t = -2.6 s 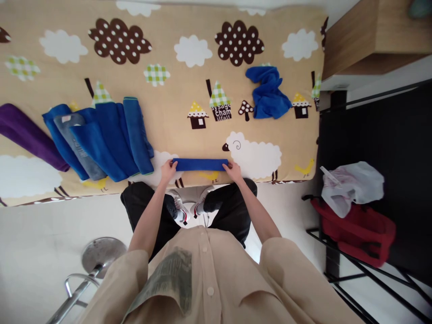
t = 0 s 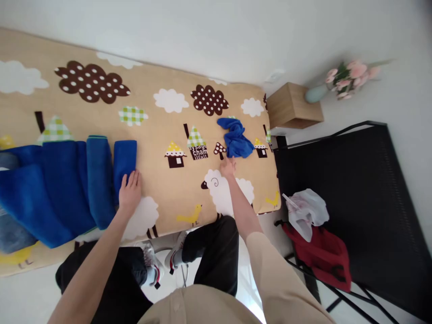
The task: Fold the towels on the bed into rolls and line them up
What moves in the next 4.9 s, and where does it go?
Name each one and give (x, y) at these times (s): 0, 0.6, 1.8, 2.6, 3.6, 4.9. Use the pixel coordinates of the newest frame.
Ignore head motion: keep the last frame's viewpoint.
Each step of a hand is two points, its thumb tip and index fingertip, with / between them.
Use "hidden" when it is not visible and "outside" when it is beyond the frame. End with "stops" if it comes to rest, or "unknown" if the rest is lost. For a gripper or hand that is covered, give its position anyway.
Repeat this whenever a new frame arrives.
long blue towel: (236, 139) (232, 160) outside outside (218, 159) (201, 187)
left hand: (139, 187)/(141, 173) (186, 215)/(194, 205) outside unknown
right hand: (223, 165)/(226, 158) (238, 198)/(235, 197) outside (249, 293)/(242, 281) (296, 181)/(294, 182) (216, 192)/(214, 182)

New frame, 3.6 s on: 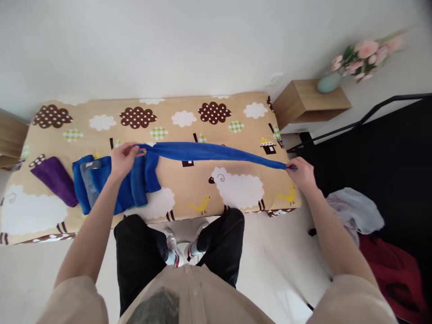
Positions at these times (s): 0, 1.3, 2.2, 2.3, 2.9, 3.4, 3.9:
long blue towel: (209, 152) (209, 181) (216, 183) (216, 183) (211, 181) (210, 181) (214, 180)
left hand: (138, 145)/(140, 145) (190, 188)/(189, 178) (170, 163)/(168, 162) (170, 160)/(169, 160) (178, 166)/(173, 159) (174, 197)/(169, 188) (209, 169)/(212, 169)
right hand: (289, 167)/(286, 168) (222, 186)/(221, 177) (257, 165)/(259, 166) (258, 161)/(259, 164) (257, 168)/(261, 162) (264, 192)/(267, 186) (220, 210)/(220, 210)

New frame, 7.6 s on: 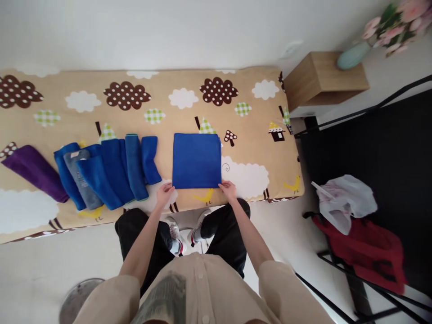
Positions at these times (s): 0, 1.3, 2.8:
long blue towel: (197, 161) (197, 174) (197, 172)
right hand: (218, 184)/(222, 185) (217, 145)/(217, 148) (219, 193)/(221, 195)

